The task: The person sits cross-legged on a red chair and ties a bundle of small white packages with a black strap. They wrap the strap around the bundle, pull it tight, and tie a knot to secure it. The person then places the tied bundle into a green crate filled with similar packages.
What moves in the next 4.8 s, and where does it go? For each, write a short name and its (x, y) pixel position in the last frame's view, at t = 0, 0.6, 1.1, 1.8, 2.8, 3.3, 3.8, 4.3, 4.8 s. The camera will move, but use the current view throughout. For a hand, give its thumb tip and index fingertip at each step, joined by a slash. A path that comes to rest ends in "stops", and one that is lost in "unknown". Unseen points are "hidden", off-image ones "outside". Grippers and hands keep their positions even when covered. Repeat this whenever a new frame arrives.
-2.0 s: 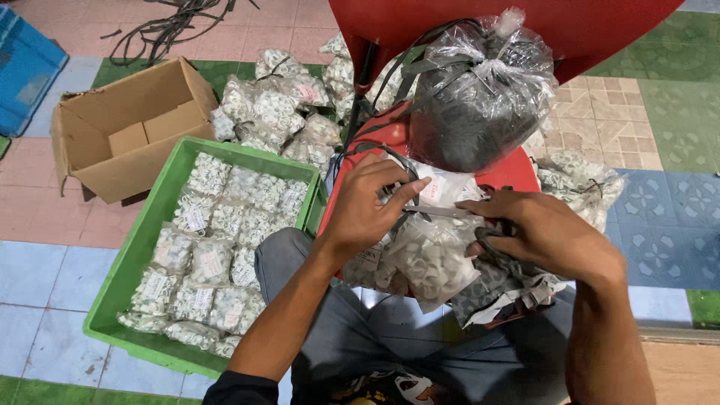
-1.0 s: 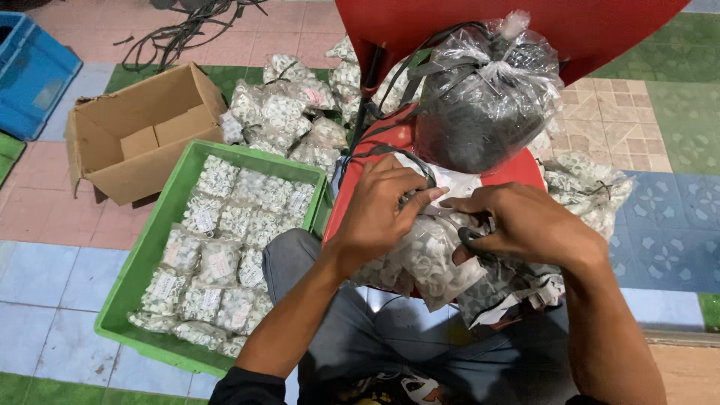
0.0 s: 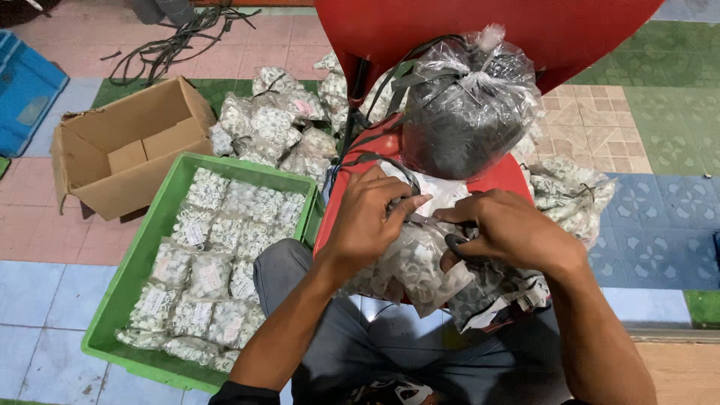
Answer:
black-handled scissors: (447, 230) (439, 217) (504, 94) (498, 80) stops
tied bundle of white packages: (411, 247) (405, 239) (405, 239) (405, 239) (396, 246) (367, 253) (295, 238) (215, 97) (268, 88)
long black strap: (405, 174) (385, 153) (358, 147) (332, 186) stops
left hand: (426, 201)/(409, 211) (408, 173)/(396, 184) (376, 154)/(377, 159) (342, 206)/(334, 217) (389, 249)/(389, 246) (351, 243)/(359, 240) (278, 213)/(283, 211) (175, 58)/(174, 67) (246, 64)/(247, 63)
right hand: (453, 255)/(433, 225) (446, 238)/(432, 213) (512, 121)/(510, 89) (504, 91)/(505, 73) (416, 245)/(414, 235) (388, 246)/(388, 240) (312, 214)/(316, 203) (213, 61)/(223, 51) (271, 67)/(274, 64)

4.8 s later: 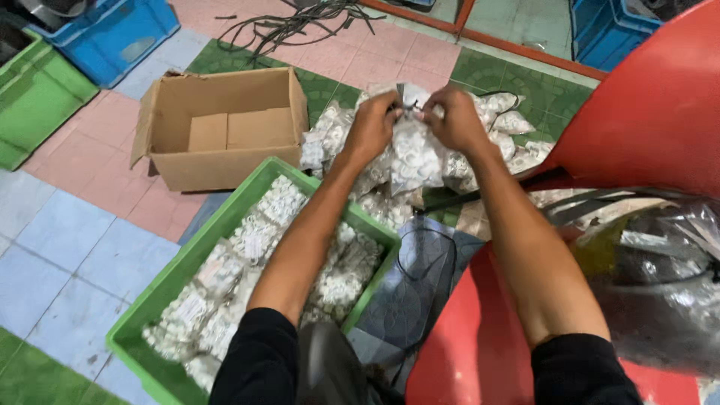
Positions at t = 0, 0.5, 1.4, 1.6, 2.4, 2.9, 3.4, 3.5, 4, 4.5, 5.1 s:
tied bundle of white packages: (409, 141) (428, 152) (422, 179) (425, 189) stops
long black strap: (422, 253) (422, 253) (422, 253) (430, 154) (458, 243) (487, 294) (549, 353) (564, 362) (587, 395) (583, 396) (581, 400)
left hand: (401, 110)/(402, 110) (422, 123)/(422, 123) (418, 167)/(417, 160) (424, 164)/(424, 161) (451, 226)/(455, 221) (474, 265)/(477, 255) (506, 306)/(510, 298) (527, 324)/(532, 314) (552, 360)/(548, 353) (549, 372)/(542, 368) (562, 387)/(554, 385)
right hand: (420, 117)/(426, 115) (438, 135)/(440, 131) (435, 147)/(432, 146) (432, 156)/(429, 155) (462, 229)/(457, 225) (491, 283)/(481, 263) (562, 345)/(548, 319) (553, 341)/(544, 324) (598, 380)/(598, 381) outside/(615, 396) (576, 401)/(573, 385)

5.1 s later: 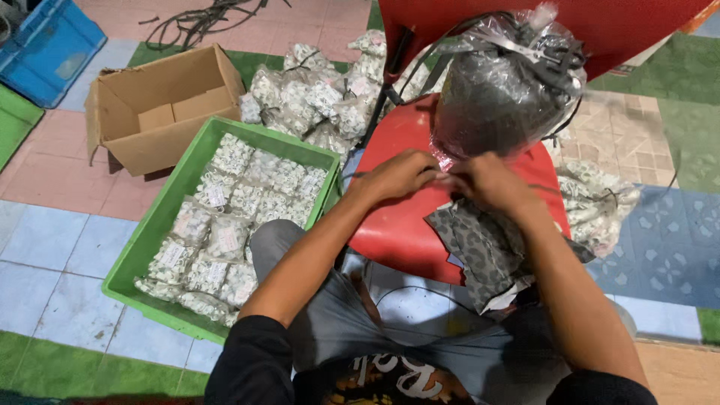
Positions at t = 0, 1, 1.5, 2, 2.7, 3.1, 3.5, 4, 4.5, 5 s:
long black strap: (447, 174) (453, 182) (456, 186) (458, 179) (483, 144) (526, 83) (527, 77) (501, 121) (437, 147) (424, 146)
left hand: (436, 174)/(435, 179) (433, 176)/(430, 183) (448, 180)/(445, 185) (435, 180)/(431, 185) (494, 132)/(488, 143) (531, 73)/(519, 73) (525, 64)/(525, 62) (487, 120)/(497, 101) (426, 156)/(434, 146) (429, 152)/(432, 148)
right hand: (455, 188)/(454, 181) (466, 195)/(466, 175) (466, 199)/(463, 183) (478, 188)/(473, 182) (484, 155)/(489, 145) (525, 93)/(536, 74) (523, 89)/(526, 81) (516, 130)/(513, 118) (456, 152)/(452, 142) (434, 147)/(425, 139)

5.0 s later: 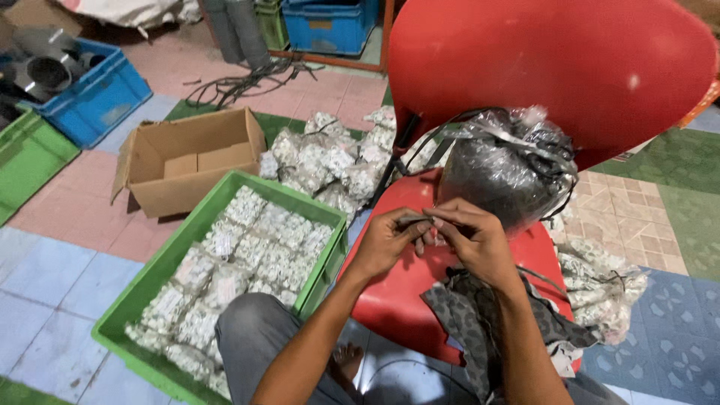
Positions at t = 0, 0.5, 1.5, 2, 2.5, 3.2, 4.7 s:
long black strap: (425, 220) (434, 252) (433, 228) (428, 226) (432, 236) stops
left hand: (429, 227)/(433, 223) (436, 246)/(450, 250) (423, 222)/(429, 230) (418, 215)/(423, 227) (419, 224)/(427, 239) (425, 233)/(433, 247) (438, 242)/(437, 234)
right hand: (434, 224)/(425, 216) (446, 240)/(439, 239) (435, 243)/(435, 235) (431, 247)/(432, 241) (449, 228)/(445, 235) (441, 240)/(437, 242) (439, 244)/(430, 247)

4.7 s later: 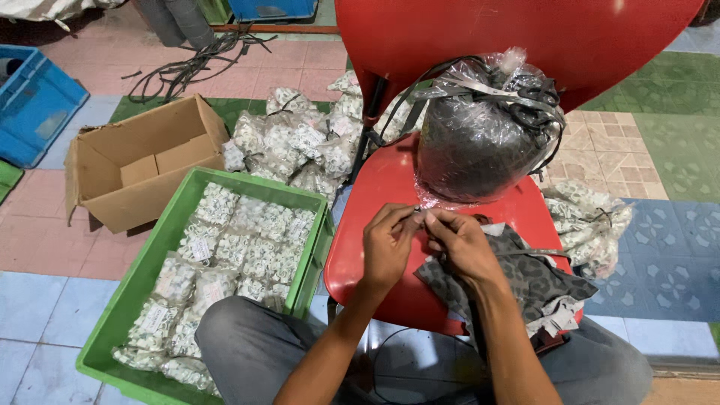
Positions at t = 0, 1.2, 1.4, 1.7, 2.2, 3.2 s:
long black strap: (420, 214) (401, 219) (398, 226) (405, 214) (406, 214) (417, 236)
left hand: (422, 217)/(420, 208) (388, 199)/(399, 206) (387, 195)/(397, 202) (393, 192)/(402, 195) (394, 211)/(398, 200) (417, 252)/(421, 253)
right hand: (424, 218)/(414, 223) (408, 233)/(403, 227) (407, 243)/(403, 241) (411, 237)/(404, 239) (419, 228)/(411, 230) (425, 222)/(424, 226)

